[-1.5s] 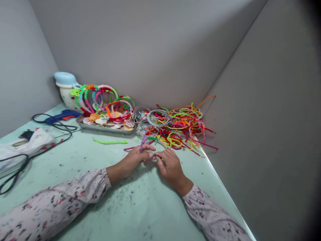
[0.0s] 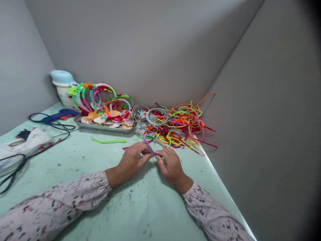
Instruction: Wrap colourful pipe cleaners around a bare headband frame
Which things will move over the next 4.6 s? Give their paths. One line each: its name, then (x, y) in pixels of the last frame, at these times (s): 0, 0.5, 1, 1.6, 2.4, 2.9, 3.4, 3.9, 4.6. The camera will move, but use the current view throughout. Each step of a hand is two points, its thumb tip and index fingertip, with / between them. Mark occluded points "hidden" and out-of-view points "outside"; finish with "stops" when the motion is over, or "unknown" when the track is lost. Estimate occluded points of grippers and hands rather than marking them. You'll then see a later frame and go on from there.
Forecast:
purple pipe cleaner: (149, 146) (151, 144) (151, 143) (152, 143) (151, 143) (152, 142) (155, 142) stops

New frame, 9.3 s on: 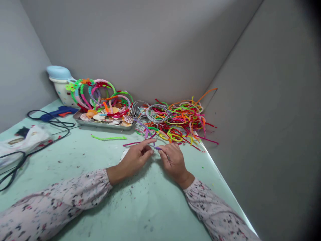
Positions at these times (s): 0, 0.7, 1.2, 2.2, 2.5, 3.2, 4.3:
purple pipe cleaner: (151, 137) (154, 135) (151, 136) (139, 147) (139, 146) (144, 145) (147, 140)
left hand: (153, 151)/(157, 141) (153, 152)/(160, 145) (148, 146)/(148, 142) (152, 151)/(150, 158) (151, 152)/(150, 158) (151, 151)/(153, 141) (151, 150)/(151, 150)
right hand: (161, 152)/(157, 150) (166, 146)/(163, 143) (167, 147)/(163, 144) (157, 154)/(154, 152) (157, 154)/(154, 151) (161, 151)/(158, 150) (159, 153)/(156, 151)

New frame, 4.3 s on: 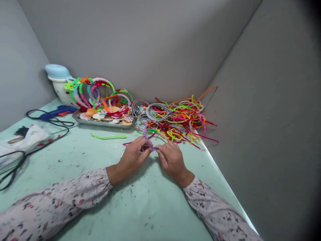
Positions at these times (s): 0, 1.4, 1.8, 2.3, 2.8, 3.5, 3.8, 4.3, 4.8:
purple pipe cleaner: (147, 139) (148, 139) (150, 139) (150, 138) (149, 138) (148, 140) (147, 140) (147, 142) (153, 137)
left hand: (151, 148)/(151, 148) (152, 148)/(151, 149) (152, 149)/(149, 151) (152, 148)/(152, 150) (151, 148)/(149, 152) (151, 148)/(149, 154) (151, 149)/(148, 155) (150, 150)/(148, 155) (152, 149)/(154, 145)
right hand: (159, 152)/(155, 149) (158, 152)/(155, 149) (157, 153)/(154, 151) (157, 152)/(154, 149) (157, 153)/(153, 151) (154, 154)/(152, 153) (154, 155)/(153, 155) (154, 156)/(152, 155) (157, 151)/(155, 150)

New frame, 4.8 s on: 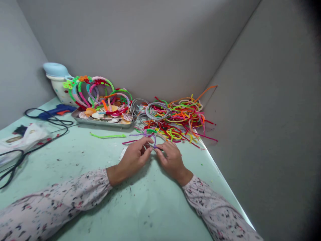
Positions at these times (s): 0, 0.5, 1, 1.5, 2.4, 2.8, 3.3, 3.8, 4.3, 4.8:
purple pipe cleaner: (152, 136) (152, 135) (150, 136) (147, 136) (146, 136) stops
left hand: (151, 148)/(153, 144) (151, 148)/(156, 146) (150, 147)/(156, 147) (150, 148)/(154, 148) (150, 148)/(153, 148) (150, 148)/(151, 150) (150, 148)/(153, 148) (150, 149)/(151, 151) (151, 149)/(152, 149) (150, 149)/(149, 153)

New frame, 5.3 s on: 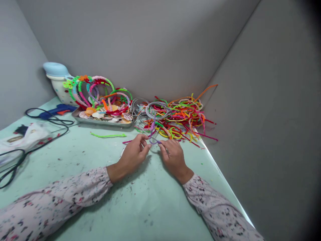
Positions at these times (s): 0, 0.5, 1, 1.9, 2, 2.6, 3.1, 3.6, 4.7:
purple pipe cleaner: (151, 135) (149, 135) (148, 137) (143, 143) (143, 143) (141, 138) stops
left hand: (151, 145)/(149, 139) (151, 143)/(150, 145) (146, 144)/(154, 137) (151, 148)/(153, 145) stops

